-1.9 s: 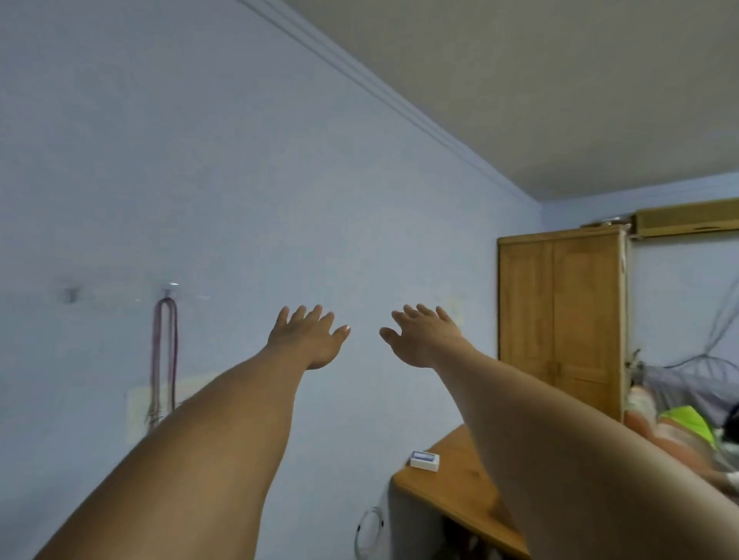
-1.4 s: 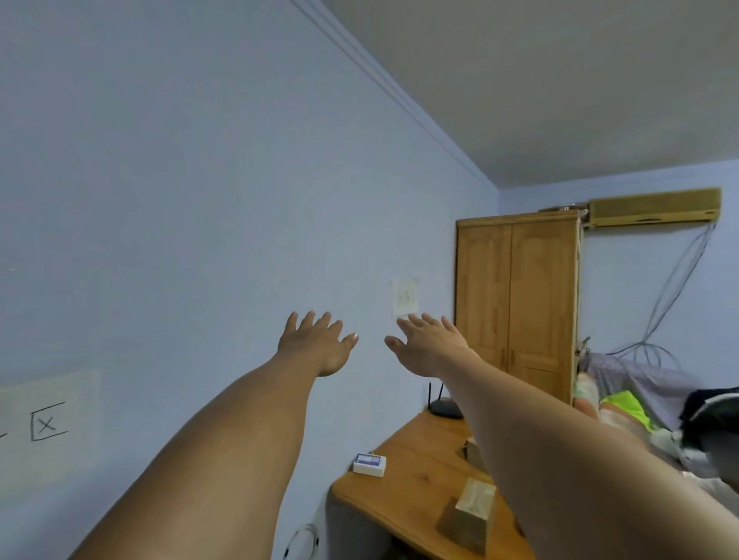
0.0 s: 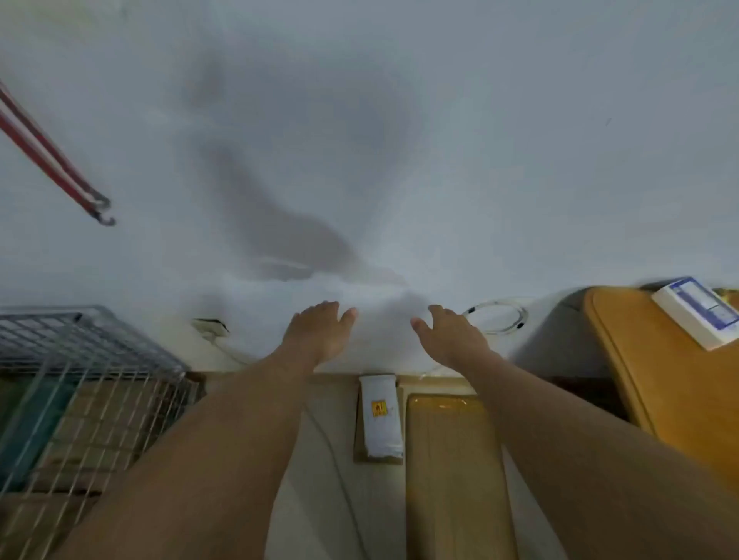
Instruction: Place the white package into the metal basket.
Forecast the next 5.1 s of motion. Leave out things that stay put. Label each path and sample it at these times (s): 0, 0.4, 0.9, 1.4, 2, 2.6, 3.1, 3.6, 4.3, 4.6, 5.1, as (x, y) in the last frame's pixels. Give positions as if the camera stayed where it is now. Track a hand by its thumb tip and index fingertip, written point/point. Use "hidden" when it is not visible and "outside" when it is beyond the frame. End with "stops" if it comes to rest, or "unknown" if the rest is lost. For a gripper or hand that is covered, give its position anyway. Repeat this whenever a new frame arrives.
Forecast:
white package with yellow sticker: (380, 416) (380, 416) (379, 416) (385, 424) (470, 304) hidden hidden hidden outside outside outside
left hand: (352, 309)/(334, 301) (356, 427)/(350, 431) (378, 415)/(375, 418) (385, 432)/(376, 419) (452, 311)/(456, 268) unknown
right hand: (414, 315)/(431, 306) (404, 426)/(416, 425) (388, 417)/(394, 413) (389, 429)/(399, 419) (481, 325)/(517, 291) unknown

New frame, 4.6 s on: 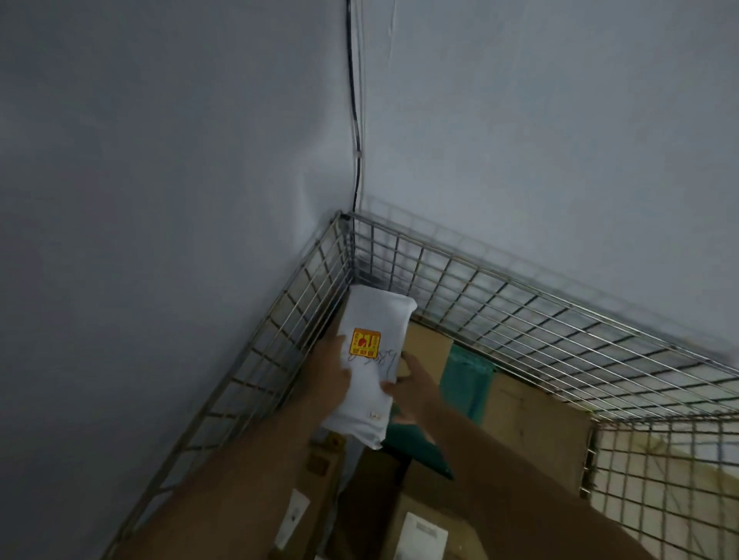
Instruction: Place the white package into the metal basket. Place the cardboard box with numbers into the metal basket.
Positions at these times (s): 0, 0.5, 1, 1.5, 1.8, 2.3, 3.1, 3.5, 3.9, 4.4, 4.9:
white package with yellow sticker: (368, 361) (353, 332) (363, 356) stops
left hand: (346, 368)/(343, 336) (351, 378)/(362, 348) (386, 334)/(373, 324) unknown
right hand: (381, 386)/(398, 354) (357, 362)/(381, 334) (442, 346)/(447, 318) unknown

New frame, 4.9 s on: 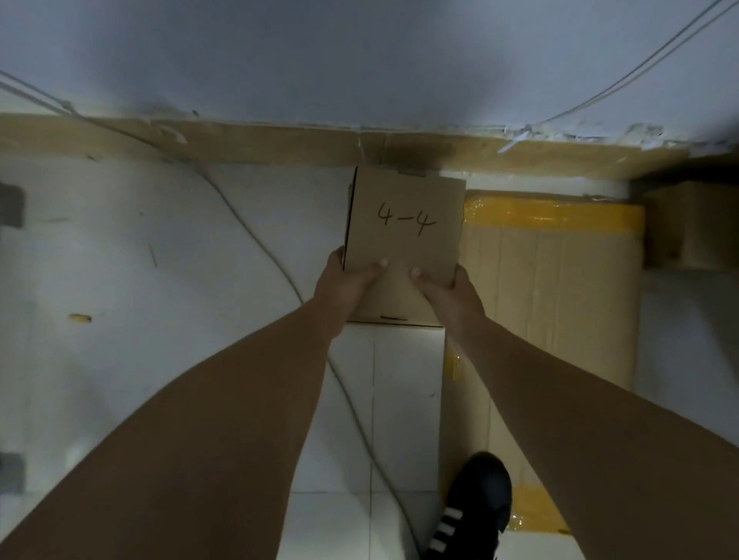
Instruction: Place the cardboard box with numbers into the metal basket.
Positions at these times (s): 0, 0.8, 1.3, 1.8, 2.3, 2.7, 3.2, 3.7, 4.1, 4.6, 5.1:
cardboard box marked 4-4: (402, 247) (607, 113) hidden hidden hidden hidden hidden hidden hidden outside hidden
left hand: (391, 261)/(357, 252) (588, 136)/(475, 24) unknown
right hand: (410, 267)/(439, 264) (667, 175)/(686, 179) unknown

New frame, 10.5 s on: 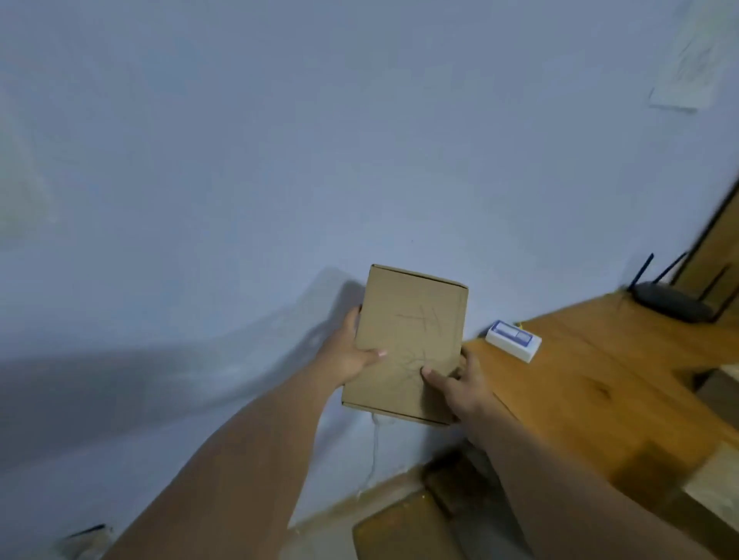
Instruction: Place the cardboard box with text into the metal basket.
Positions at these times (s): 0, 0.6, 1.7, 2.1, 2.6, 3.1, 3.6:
cardboard box with handwritten Chinese text: (406, 344) hidden hidden hidden hidden outside outside

